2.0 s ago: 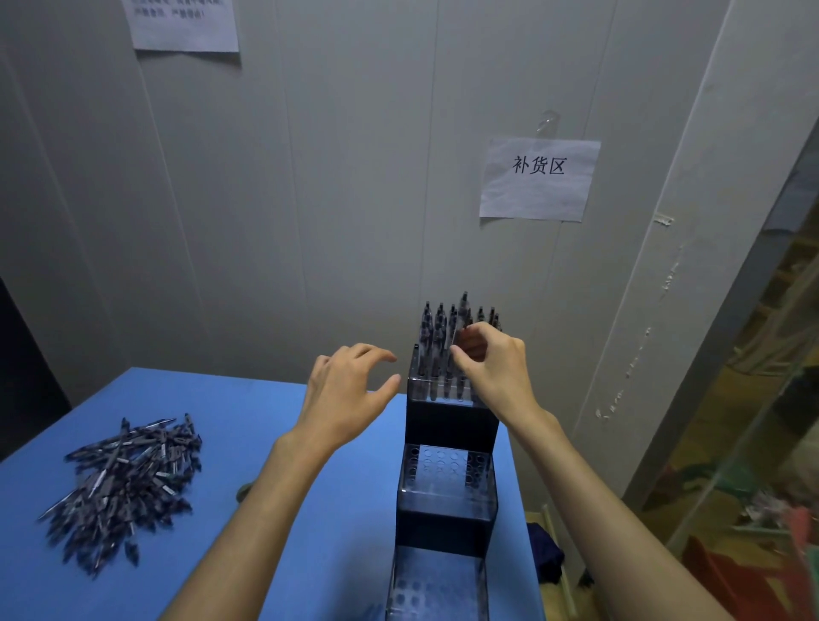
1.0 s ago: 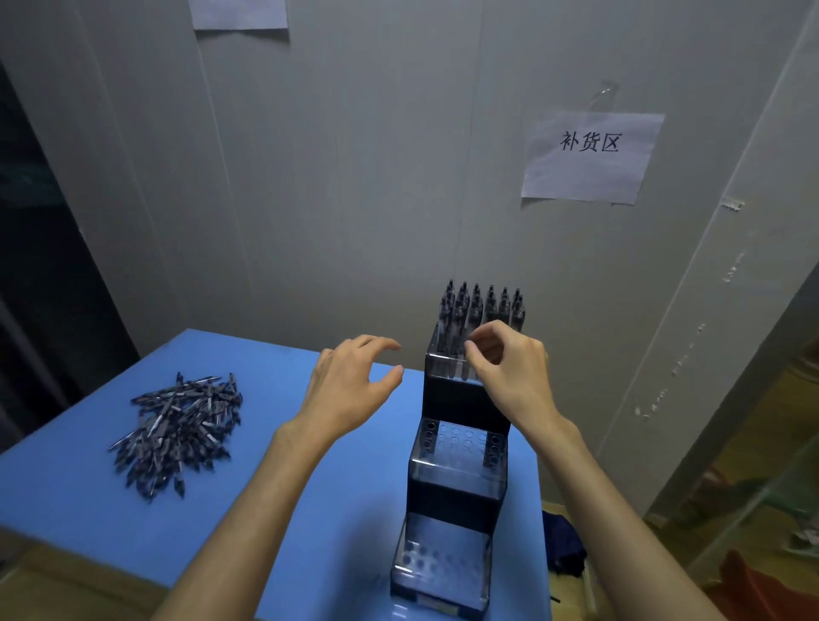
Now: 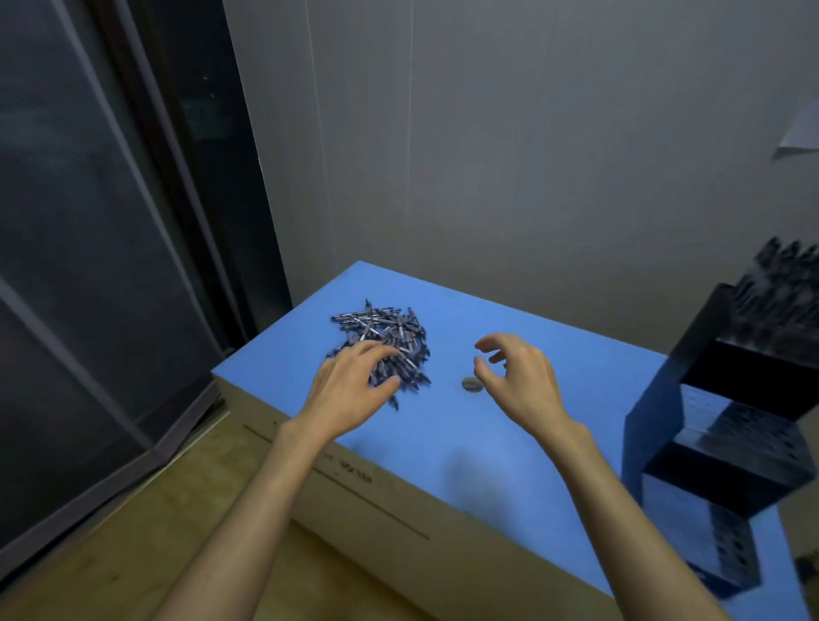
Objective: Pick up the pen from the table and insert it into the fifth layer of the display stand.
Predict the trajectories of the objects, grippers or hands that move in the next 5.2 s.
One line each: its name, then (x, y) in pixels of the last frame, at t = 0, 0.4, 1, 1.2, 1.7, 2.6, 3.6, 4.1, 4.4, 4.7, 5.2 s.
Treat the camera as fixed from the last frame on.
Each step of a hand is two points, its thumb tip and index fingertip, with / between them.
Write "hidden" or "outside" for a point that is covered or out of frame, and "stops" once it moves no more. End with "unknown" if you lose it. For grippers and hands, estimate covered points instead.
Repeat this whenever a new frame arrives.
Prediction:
left hand: (397, 372)/(396, 348) (319, 374)/(324, 354) (311, 347)/(318, 337) (315, 345)/(322, 337) (328, 321)/(331, 313) (375, 304)/(358, 310) (371, 311)/(366, 308) (352, 308)/(348, 306) (359, 313)/(344, 310) (369, 318)/(352, 303) (347, 318)/(343, 305)
right hand: (478, 361)/(477, 350) (414, 375)/(417, 364) (370, 348)/(374, 341) (369, 349)/(374, 343) (369, 345)/(374, 341) (394, 360)/(397, 356) (406, 361)/(410, 356) (403, 359)/(407, 356) (398, 354)/(402, 350) (401, 365)/(404, 360) (401, 365)/(403, 361)

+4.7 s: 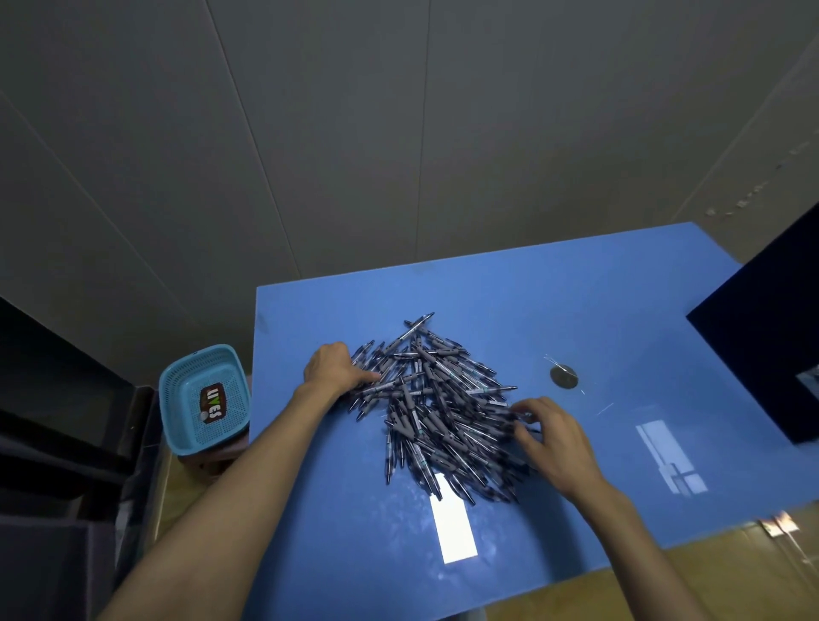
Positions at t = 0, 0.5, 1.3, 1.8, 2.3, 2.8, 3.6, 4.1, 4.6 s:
bunch of black gel pens: (360, 357) (354, 369) (301, 374) (300, 370) (321, 389) (366, 331) (747, 390) outside outside
left hand: (382, 376)/(344, 373) (350, 396)/(332, 384) (318, 364)/(311, 385) (316, 376)/(311, 384) (331, 392)/(317, 403) (383, 349)/(378, 355) (762, 424)/(740, 427) outside outside
right hand: (519, 427)/(512, 416) (520, 427)/(513, 418) (468, 422)/(459, 410) (482, 435)/(473, 421) (495, 453)/(488, 440) (531, 428)/(525, 416) outside outside outside

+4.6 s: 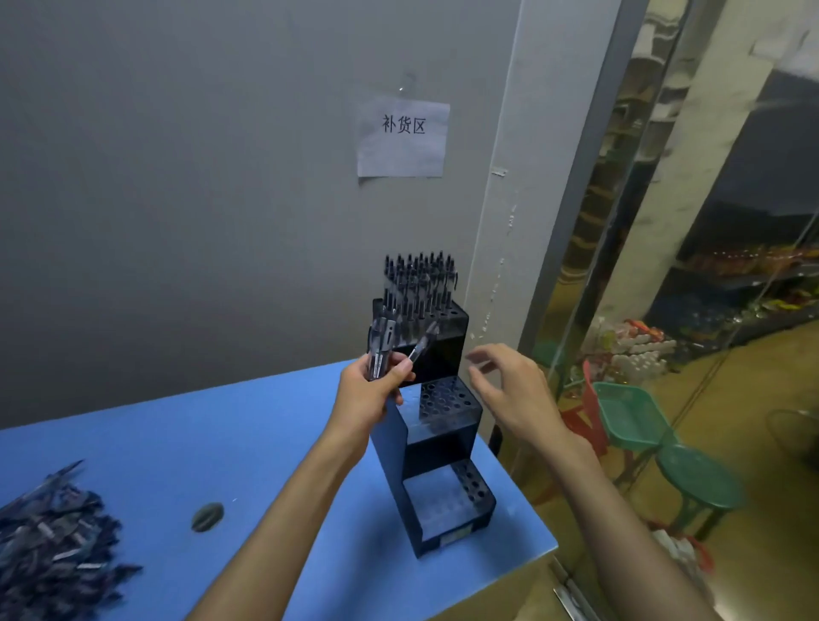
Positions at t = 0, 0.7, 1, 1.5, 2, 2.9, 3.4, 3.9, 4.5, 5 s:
bunch of black gel pens: (383, 347) (401, 309) (384, 306) (369, 310) (381, 311) (389, 310) (386, 306) (412, 302) (396, 305) (399, 301)
black gel pen: hidden (435, 302) (451, 276) (444, 278) (446, 295) hidden hidden hidden hidden hidden
black gel pen: hidden hidden hidden hidden hidden (465, 265) (456, 288) hidden hidden hidden
black gel pen: hidden hidden hidden hidden hidden hidden hidden (433, 292) (441, 313) (447, 295)
left hand: (407, 362)/(403, 362) (428, 316)/(420, 318) (405, 309)/(404, 316) (387, 312)/(388, 314) (403, 317)/(402, 320) (399, 318)/(404, 337) (398, 313)/(406, 320) (434, 306)/(434, 310) (441, 316)/(428, 313) (422, 308)/(420, 311)
right hand: (470, 369)/(466, 359) (443, 294)/(443, 289) (465, 262)/(464, 254) (449, 263)/(446, 256) (449, 281)/(447, 280) (474, 249)/(468, 245) (453, 280)/(449, 274) (460, 276)/(455, 280) (464, 295)/(463, 289) (456, 301)/(454, 295)

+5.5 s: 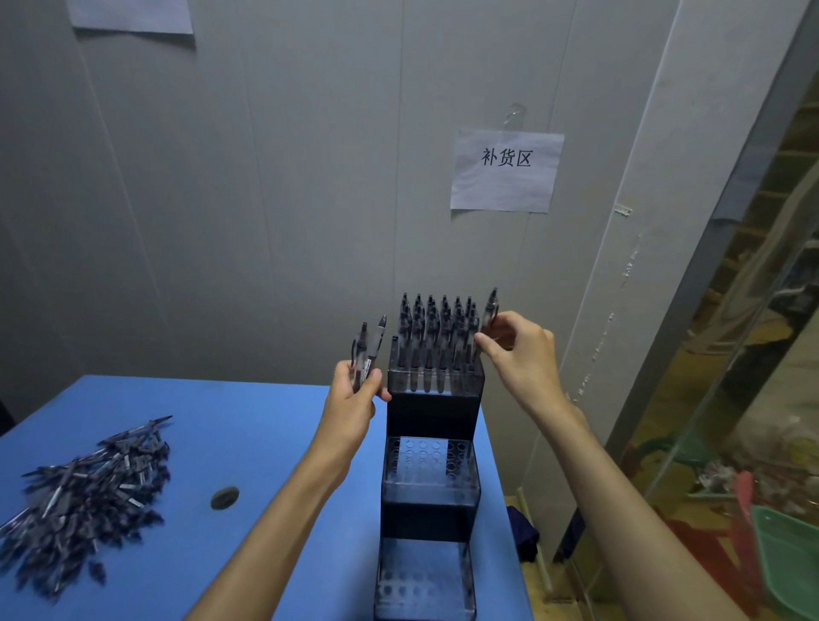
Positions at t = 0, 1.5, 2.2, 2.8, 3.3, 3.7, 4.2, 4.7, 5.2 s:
bunch of black gel pens: (365, 356) (367, 363) (356, 395) hidden hidden hidden hidden hidden hidden
black gel pen: (488, 321) (476, 351) (475, 344) stops
black gel pen: hidden hidden (391, 409) (416, 414) (400, 418) (397, 431) stops
black gel pen: hidden hidden hidden (339, 402) (332, 415) (338, 412) (383, 415) (411, 413) (414, 416)
left hand: (373, 368)/(374, 370) (370, 378)/(377, 389) (380, 412)/(381, 417) (335, 409)/(354, 422) (323, 424)/(343, 434) (329, 422)/(347, 431) (379, 424)/(378, 425) (384, 429)/(385, 426) (367, 431)/(365, 417)
right hand: (476, 335)/(484, 331) (469, 365)/(480, 361) (388, 414)/(389, 400) (415, 419)/(420, 411) (401, 419)/(405, 416) (395, 435)/(398, 432) (401, 408)/(400, 412) (431, 392)/(426, 394) (420, 397)/(418, 394)

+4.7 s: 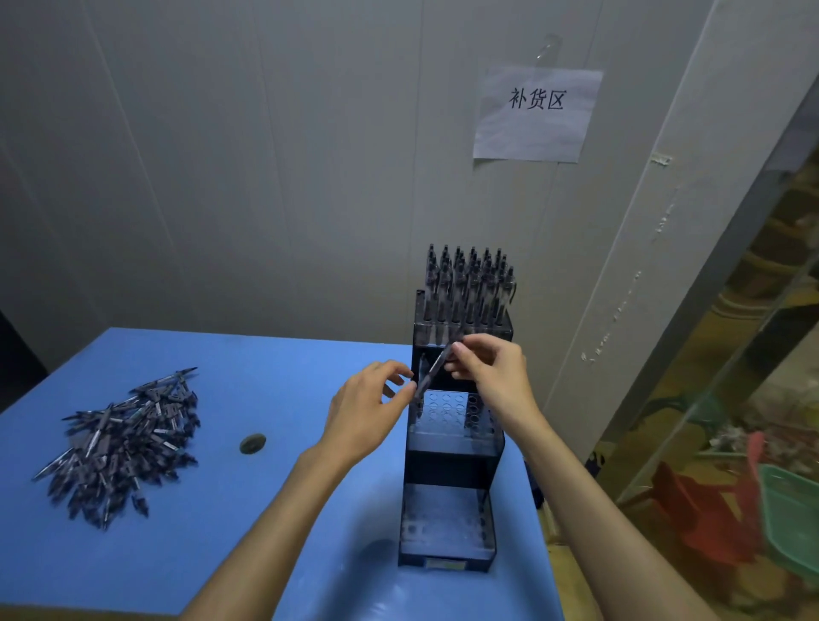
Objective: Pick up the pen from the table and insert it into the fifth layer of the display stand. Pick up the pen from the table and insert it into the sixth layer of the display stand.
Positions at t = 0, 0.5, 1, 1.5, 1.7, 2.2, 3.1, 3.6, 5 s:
black gel pen: (436, 366) (439, 369) (436, 387) (437, 378) (437, 378) (437, 378) hidden hidden hidden
left hand: (411, 382)/(412, 378) (393, 383)/(390, 370) (395, 389)/(393, 376) (383, 405)/(380, 386) (337, 425)/(332, 402) (98, 507)/(108, 474) outside (38, 455)/(68, 436) (61, 451)/(82, 451)
right hand: (458, 346)/(452, 348) (446, 351)/(444, 348) (442, 372)/(440, 371) (415, 393)/(413, 385) (362, 411)/(362, 396) (177, 474)/(180, 459) (92, 445)/(99, 433) (113, 429)/(120, 419) (103, 468)/(115, 458)

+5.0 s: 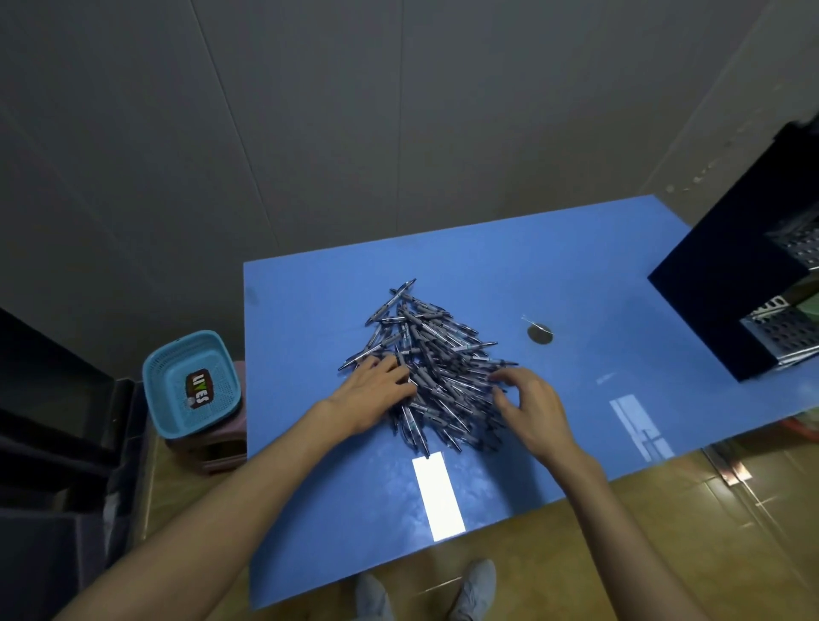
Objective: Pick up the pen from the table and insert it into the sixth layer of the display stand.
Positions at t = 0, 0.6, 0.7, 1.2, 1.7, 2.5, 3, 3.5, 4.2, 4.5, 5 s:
bunch of black gel pens: hidden hidden hidden (384, 423) (368, 413) (418, 426) (436, 440) (463, 431) (332, 376) (303, 360) (314, 356)
left hand: (385, 396)/(411, 390) (389, 389)/(410, 386) (382, 392)/(402, 389) (329, 431)/(355, 419) (352, 424)/(340, 420) (383, 435)/(402, 421) (405, 428)/(422, 431) (426, 426)/(449, 419) (343, 404)/(332, 412) (325, 378)/(320, 374) (332, 364)/(324, 369)
right hand: (499, 391)/(492, 380) (523, 384)/(514, 372) (521, 382)/(514, 372) (511, 382)/(502, 372) (512, 380)/(501, 372) (509, 382)/(500, 372) (523, 379)/(512, 371) (530, 375)/(519, 366) (462, 353)/(450, 345) (444, 350)/(433, 344) (461, 354)/(449, 347)

